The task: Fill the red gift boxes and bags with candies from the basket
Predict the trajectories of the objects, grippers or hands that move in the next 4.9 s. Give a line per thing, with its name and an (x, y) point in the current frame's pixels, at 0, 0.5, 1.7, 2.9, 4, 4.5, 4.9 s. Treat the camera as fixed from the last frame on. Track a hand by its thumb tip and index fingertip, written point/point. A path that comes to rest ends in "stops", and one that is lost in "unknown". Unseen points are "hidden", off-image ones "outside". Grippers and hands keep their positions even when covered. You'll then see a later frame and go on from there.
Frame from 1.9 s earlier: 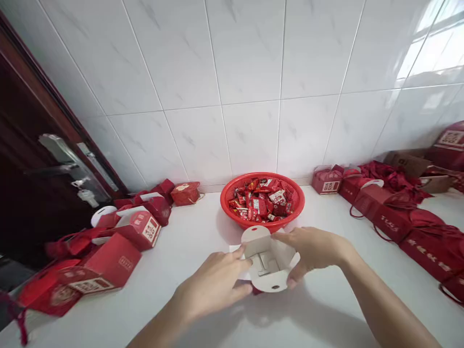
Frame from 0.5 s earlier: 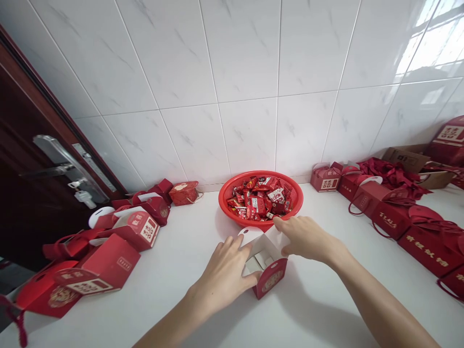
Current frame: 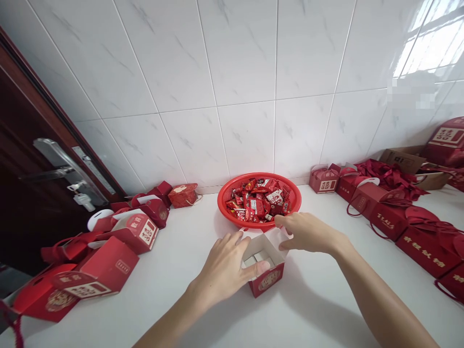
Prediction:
left hand: (266, 262)/(252, 243) (260, 237)/(257, 226) (269, 225)/(270, 223) (266, 226)/(273, 223) (265, 227)/(270, 227) (261, 202)/(268, 204) (266, 225)/(270, 223)
right hand: (282, 245)/(282, 235) (277, 203)/(278, 205) (280, 189)/(281, 188) (276, 193)/(275, 194) stops

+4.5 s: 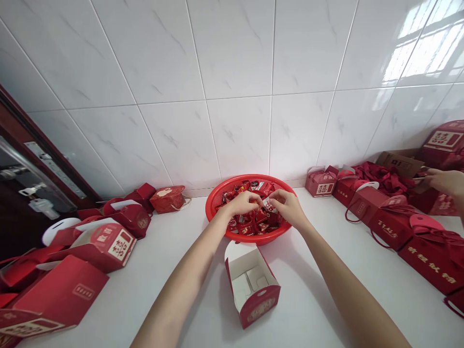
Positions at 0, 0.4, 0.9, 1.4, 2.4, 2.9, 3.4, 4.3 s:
left hand: (255, 209)/(263, 210) (260, 234)/(265, 232) (259, 234)/(262, 233) (273, 197)/(268, 202) (259, 221)/(259, 219) (257, 200)/(259, 192) (267, 195)/(267, 190) (262, 218)/(263, 221)
right hand: (270, 200)/(269, 201) (271, 201)/(269, 202) (271, 201)/(269, 203) (267, 198)/(268, 196) (274, 192)/(276, 190) (273, 191)/(275, 191) (273, 192)/(273, 192) (277, 189)/(279, 189)

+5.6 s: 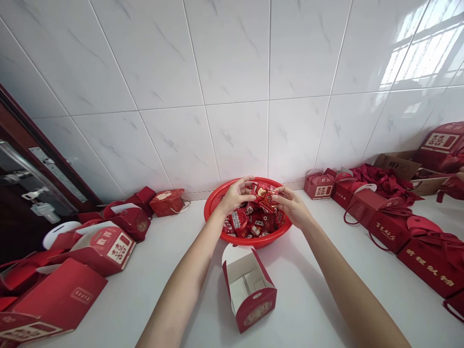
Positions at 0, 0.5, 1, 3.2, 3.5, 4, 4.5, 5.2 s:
bunch of red wrapped candies: (266, 199) (266, 200) (267, 202) (274, 208) stops
left hand: (256, 198)/(255, 178) (258, 201)/(258, 180) (259, 200)/(260, 190) (247, 235)/(250, 226) (240, 239)/(248, 230) (245, 238)/(249, 225) (249, 206)/(249, 212) (239, 199)/(246, 199)

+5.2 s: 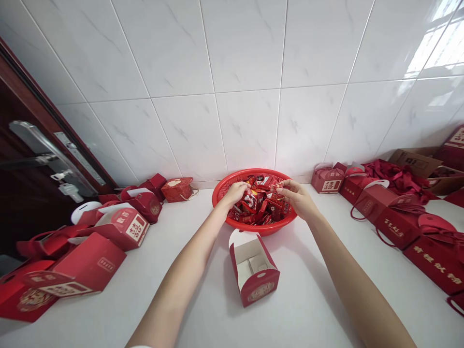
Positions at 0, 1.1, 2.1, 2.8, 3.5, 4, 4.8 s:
left hand: (245, 189)/(252, 189) (249, 218)/(249, 215) (260, 208)/(252, 211) (263, 226)/(268, 220) (254, 191)/(251, 193) (254, 201)/(259, 198) (263, 187)/(258, 195)

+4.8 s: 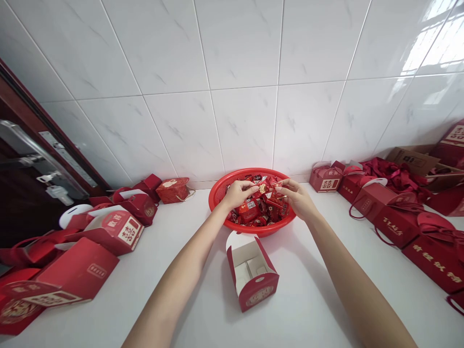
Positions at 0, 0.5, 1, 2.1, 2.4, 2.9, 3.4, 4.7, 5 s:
small red gift box with white interior: (253, 273) (253, 273) (253, 273) (253, 273) (253, 273) (253, 273) (253, 273) (256, 284) (256, 287)
bunch of red wrapped candies: (273, 196) (276, 199) (276, 218) (243, 220) (244, 218) (244, 240) (243, 250) (251, 290) hidden
left hand: (261, 187)/(256, 195) (253, 179)/(247, 195) (251, 222)/(253, 226) (252, 240)/(258, 238) (239, 233)/(242, 236) (241, 235)/(234, 247) (239, 254)/(238, 258) (231, 334)/(233, 286) (239, 281)/(224, 290)
right hand: (275, 187)/(279, 187) (276, 185)/(280, 185) (280, 206)/(280, 200) (246, 213)/(252, 209) (254, 210)/(260, 206) (249, 259)/(248, 269) (253, 248)/(258, 250) (278, 251)/(283, 259) (263, 284)/(271, 279)

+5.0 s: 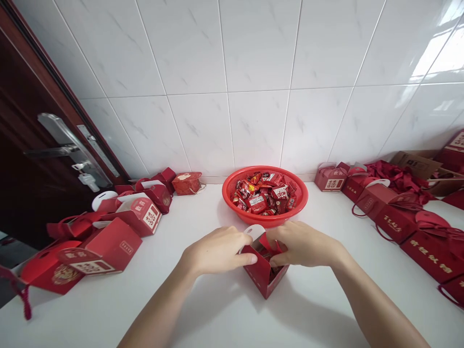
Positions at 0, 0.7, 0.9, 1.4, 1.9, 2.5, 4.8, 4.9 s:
small red gift box with white interior: (266, 266) (273, 264) (273, 263) (271, 263) (267, 265) (341, 198) (343, 191) (343, 191)
large red gift box with cream label: (107, 250) (107, 250) (107, 250) (107, 250) (107, 250) (107, 250) hidden (145, 256)
left hand: (254, 256)/(241, 264) (270, 242)/(263, 258) (273, 258)/(264, 260) (280, 274)/(271, 253) (274, 297)/(269, 255) (255, 260)/(253, 235) unknown
right hand: (274, 261)/(281, 257) (287, 254)/(300, 249) (284, 252)/(295, 248) (279, 256)/(281, 252) (263, 269)/(272, 252) (340, 194)/(350, 194) unknown

